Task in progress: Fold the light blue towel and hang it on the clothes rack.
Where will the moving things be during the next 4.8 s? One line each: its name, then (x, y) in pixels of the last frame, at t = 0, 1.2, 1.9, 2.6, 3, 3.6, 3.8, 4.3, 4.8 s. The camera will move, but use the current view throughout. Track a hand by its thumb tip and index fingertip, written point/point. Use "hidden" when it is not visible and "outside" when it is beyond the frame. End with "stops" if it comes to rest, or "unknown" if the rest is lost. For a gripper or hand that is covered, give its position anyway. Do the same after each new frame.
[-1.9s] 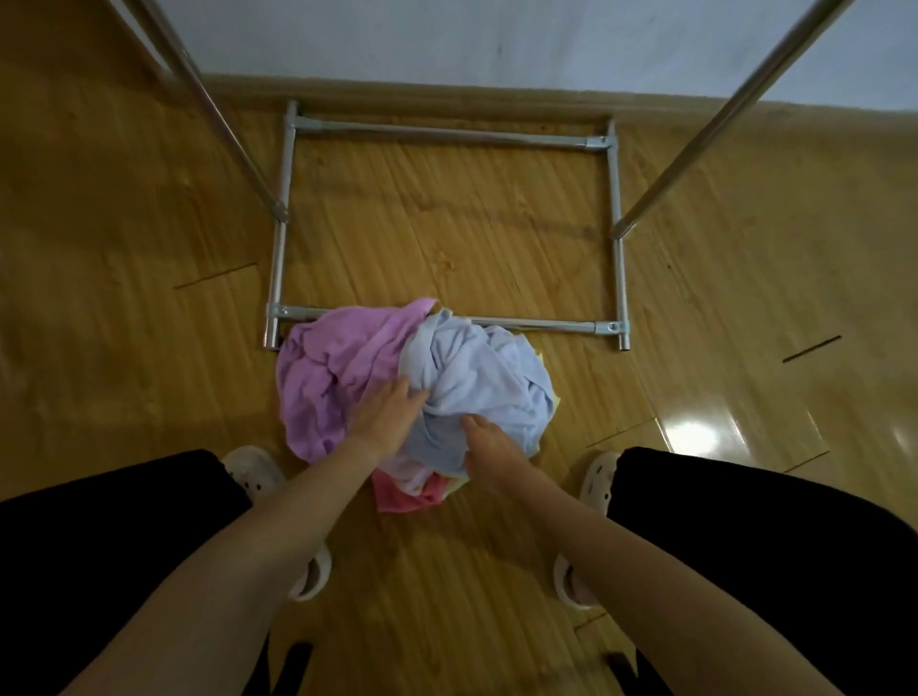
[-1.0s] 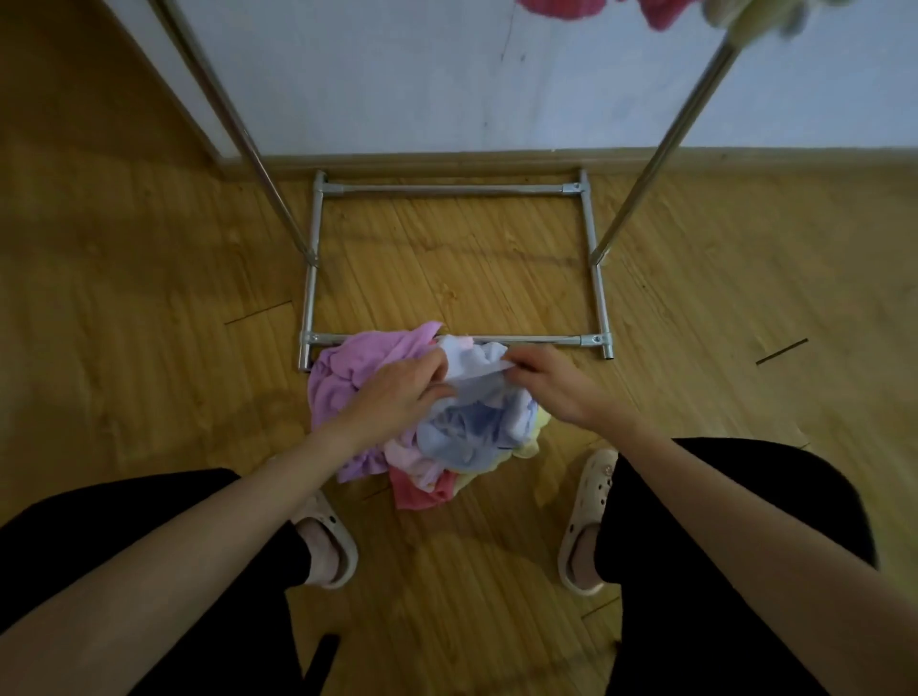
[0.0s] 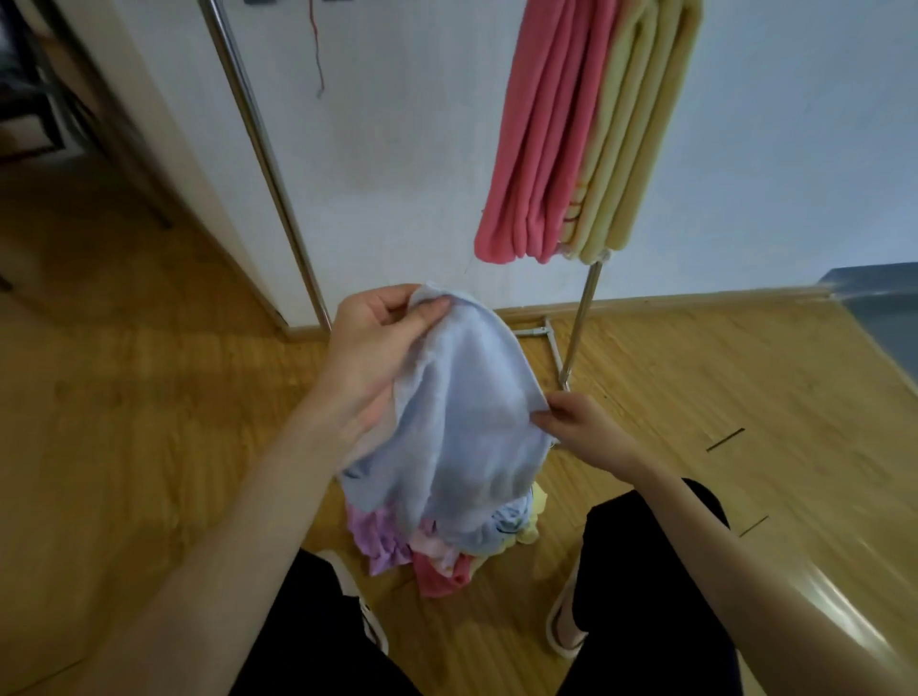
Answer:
plain light blue towel: (459, 416) (441, 441) (423, 446) (430, 437) (447, 434) (496, 451) (481, 479) (466, 504) (489, 488)
left hand: (446, 300)/(456, 293) (392, 396)/(383, 431) (334, 313)/(346, 301) (349, 307)/(362, 303) (339, 307)/(338, 316) (346, 222)/(373, 229) (389, 303)/(454, 274) (393, 446)/(476, 451) (476, 378)/(477, 384)
right hand: (533, 416)/(545, 428) (527, 307)/(523, 312) (491, 454)/(478, 458) (472, 423)/(497, 434) (528, 330)/(540, 330) (604, 231)/(618, 199) (582, 250)/(586, 220) (513, 289)/(507, 265) (532, 291)/(536, 281)

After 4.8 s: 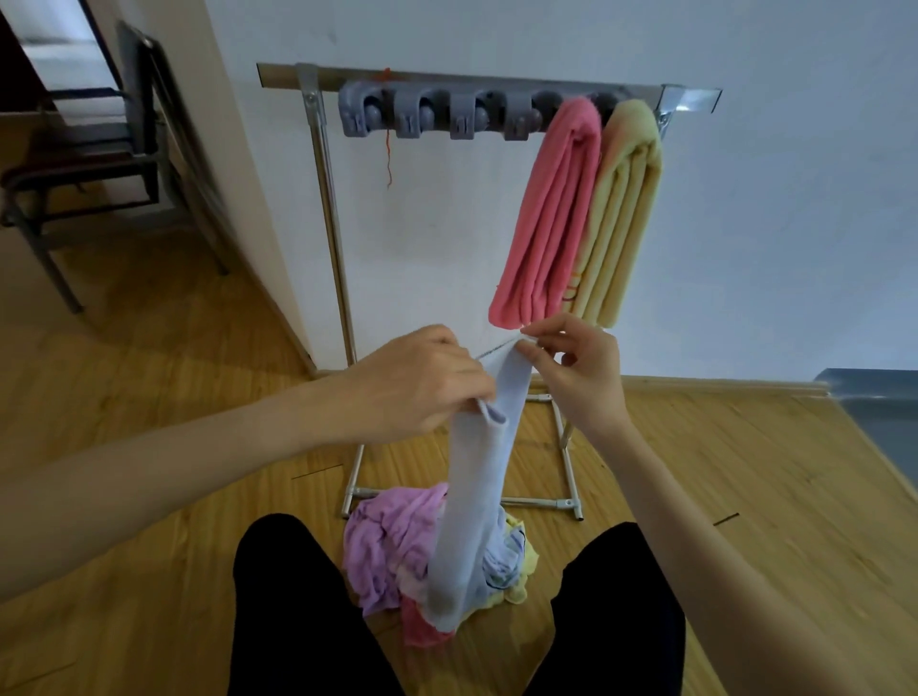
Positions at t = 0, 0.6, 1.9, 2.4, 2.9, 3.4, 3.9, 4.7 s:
plain light blue towel: (476, 481) (478, 476) (461, 443) (479, 445) (447, 433) (461, 436) (483, 399) (503, 142)
left hand: (474, 395)/(474, 402) (514, 357)/(490, 366) (443, 488)/(441, 462) (448, 477)/(441, 478) (489, 398)/(469, 415) (472, 402)/(465, 415) (437, 403)/(456, 404) (445, 134)/(486, 89)
right hand: (520, 343)/(524, 337) (515, 357)/(517, 346) (499, 325)/(487, 300) (599, 356)/(607, 348) (530, 456)/(519, 443) (491, 421)/(493, 433) (543, 367)/(532, 348) (550, 139)/(523, 129)

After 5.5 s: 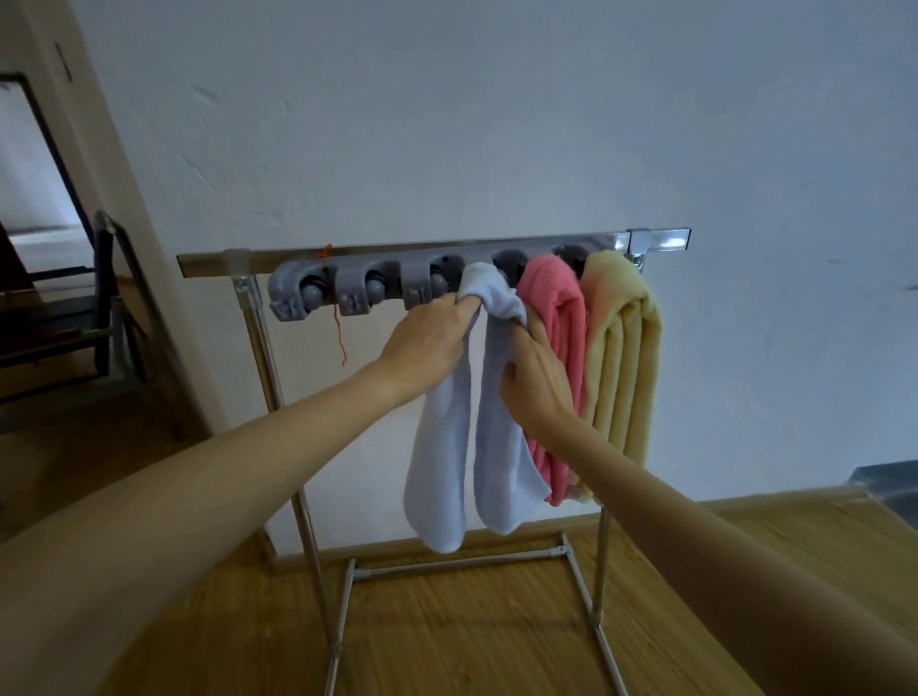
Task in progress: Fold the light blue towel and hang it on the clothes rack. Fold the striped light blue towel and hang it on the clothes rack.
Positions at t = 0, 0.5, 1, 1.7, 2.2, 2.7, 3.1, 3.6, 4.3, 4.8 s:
plain light blue towel: (476, 395) (481, 428) (468, 439) (440, 470) (488, 464) stops
left hand: (457, 324)/(471, 301) (471, 388)/(461, 345) (471, 477)/(455, 473) (408, 493)/(402, 493) (443, 635)/(444, 627) outside outside outside outside (466, 677)/(473, 681)
right hand: (513, 359)/(509, 312) (507, 377)/(512, 331) (498, 436)/(515, 441) (486, 477)/(497, 455) (516, 608)/(515, 577) outside outside outside outside (564, 625)/(559, 605)

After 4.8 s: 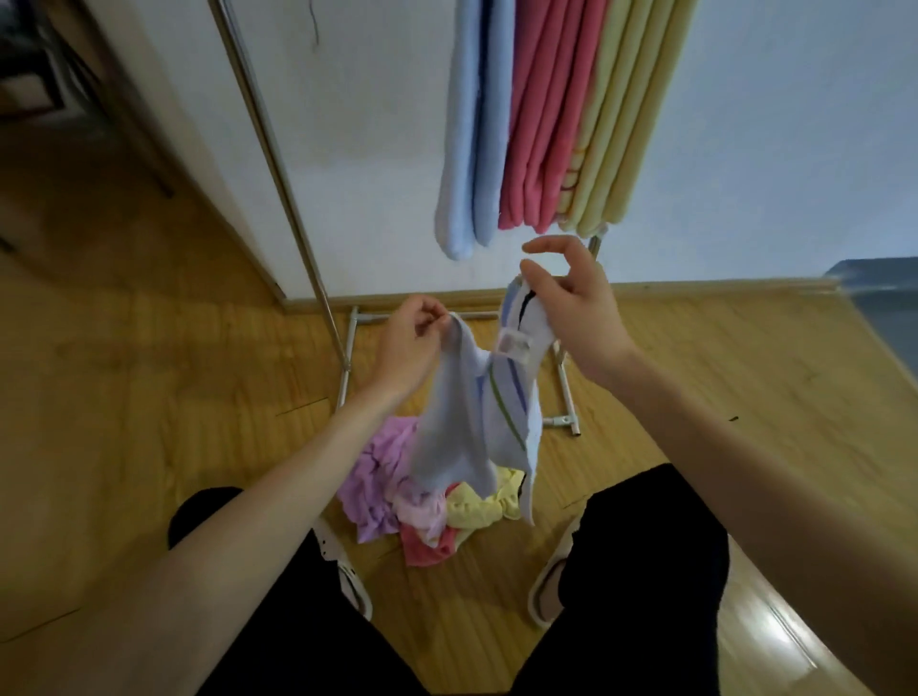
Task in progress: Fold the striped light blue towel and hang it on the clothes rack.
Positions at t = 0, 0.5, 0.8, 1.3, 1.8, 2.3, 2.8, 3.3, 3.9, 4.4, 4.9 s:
striped light blue towel: (480, 409) (458, 458) (424, 464) (411, 482) (393, 462) (376, 496) (395, 441) (392, 478) (423, 563) (445, 562) (425, 506)
left hand: (444, 322)/(448, 317) (463, 427)/(462, 394) (411, 377)/(414, 407) (358, 303)/(365, 341) (334, 249)/(349, 283) (336, 246)/(355, 244) (331, 230)/(348, 227) (315, 249)/(316, 264) (346, 345)/(390, 340) (381, 424)/(458, 409) (455, 378)/(440, 379)
right hand: (527, 263)/(526, 253) (499, 230)/(498, 224) (525, 223)/(522, 224) (494, 365)/(491, 337) (508, 347)/(496, 339) (416, 418)/(435, 410) (471, 363)/(489, 369) (513, 293)/(526, 295) (522, 327)/(519, 325) (499, 312)/(504, 315) (500, 280)/(500, 284)

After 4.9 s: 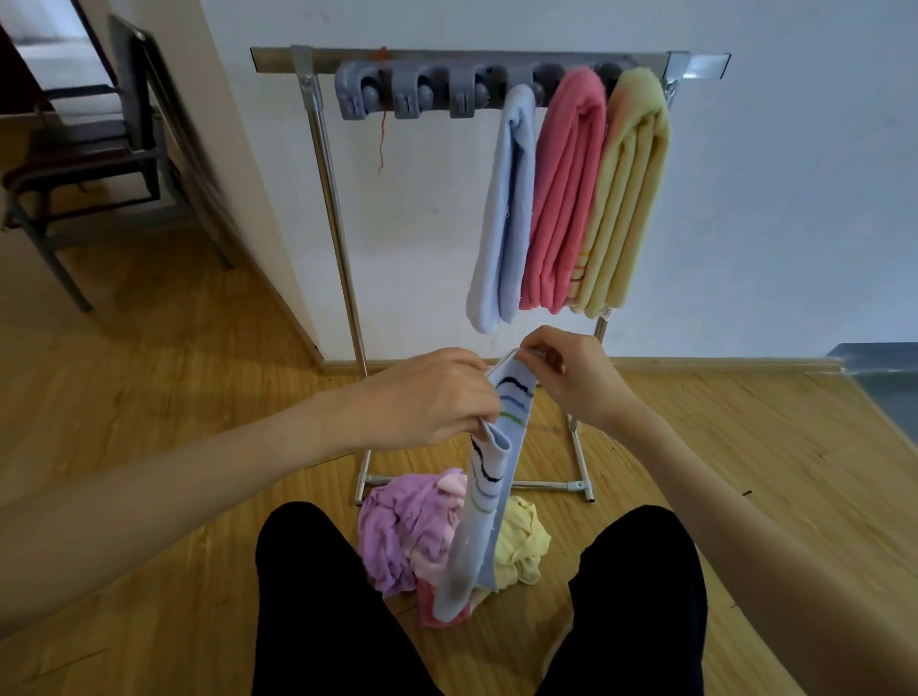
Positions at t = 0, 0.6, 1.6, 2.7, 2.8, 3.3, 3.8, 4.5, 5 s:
striped light blue towel: (488, 474) (477, 471) (491, 435) (497, 458) (483, 462) (486, 440) (487, 406) (510, 261) (517, 45)
left hand: (492, 419)/(480, 421) (501, 358)/(490, 362) (519, 309)/(505, 301) (460, 471)/(442, 483) (467, 446)/(450, 455) (521, 391)/(512, 405) (479, 375)/(486, 369) (457, 243)/(481, 246) (432, 44)/(486, 21)
right hand: (523, 351)/(523, 354) (523, 362)/(512, 362) (533, 312)/(524, 305) (607, 386)/(601, 375) (590, 414)/(590, 405) (542, 410)/(519, 400) (541, 392)/(539, 397) (576, 253)/(538, 264) (584, 71)/(560, 31)

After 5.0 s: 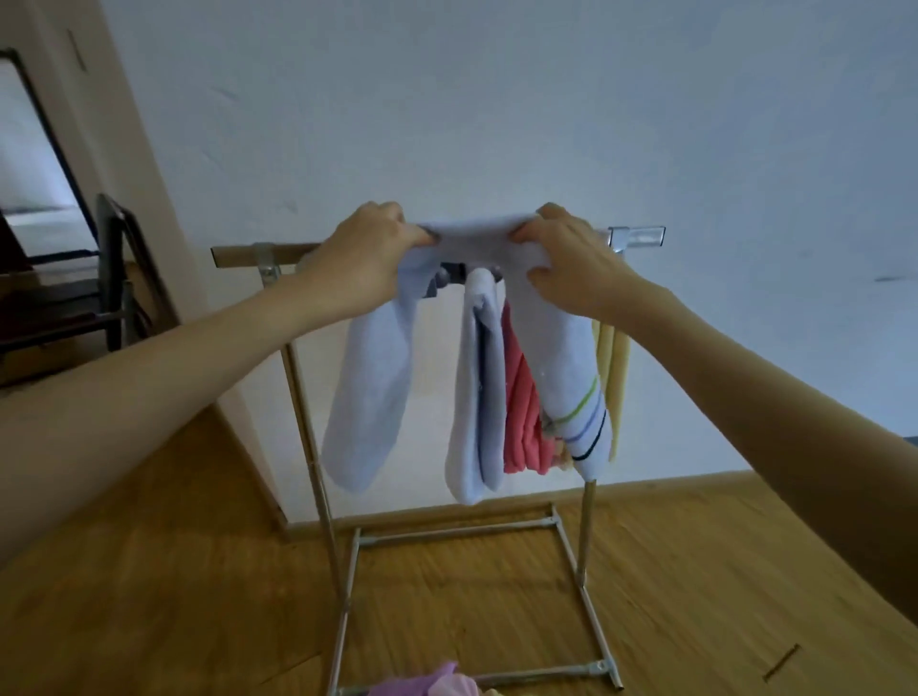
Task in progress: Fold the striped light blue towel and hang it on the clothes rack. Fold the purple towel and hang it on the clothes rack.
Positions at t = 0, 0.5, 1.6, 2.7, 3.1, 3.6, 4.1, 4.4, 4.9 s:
striped light blue towel: (473, 251) (504, 359) (508, 363) (504, 357) (486, 342) (504, 372) (501, 443) hidden hidden
left hand: (388, 256)/(440, 233) (442, 280)/(455, 266) (449, 417)/(438, 418) (437, 410)/(420, 400) (417, 401)/(402, 392) (475, 477)/(466, 461) (423, 671)/(420, 647) outside outside
right hand: (542, 269)/(513, 235) (508, 314)/(513, 281) (513, 400)/(528, 390) (520, 428)/(525, 421) (491, 419)/(493, 406) (500, 445)/(503, 435) (499, 669)/(484, 634) outside outside

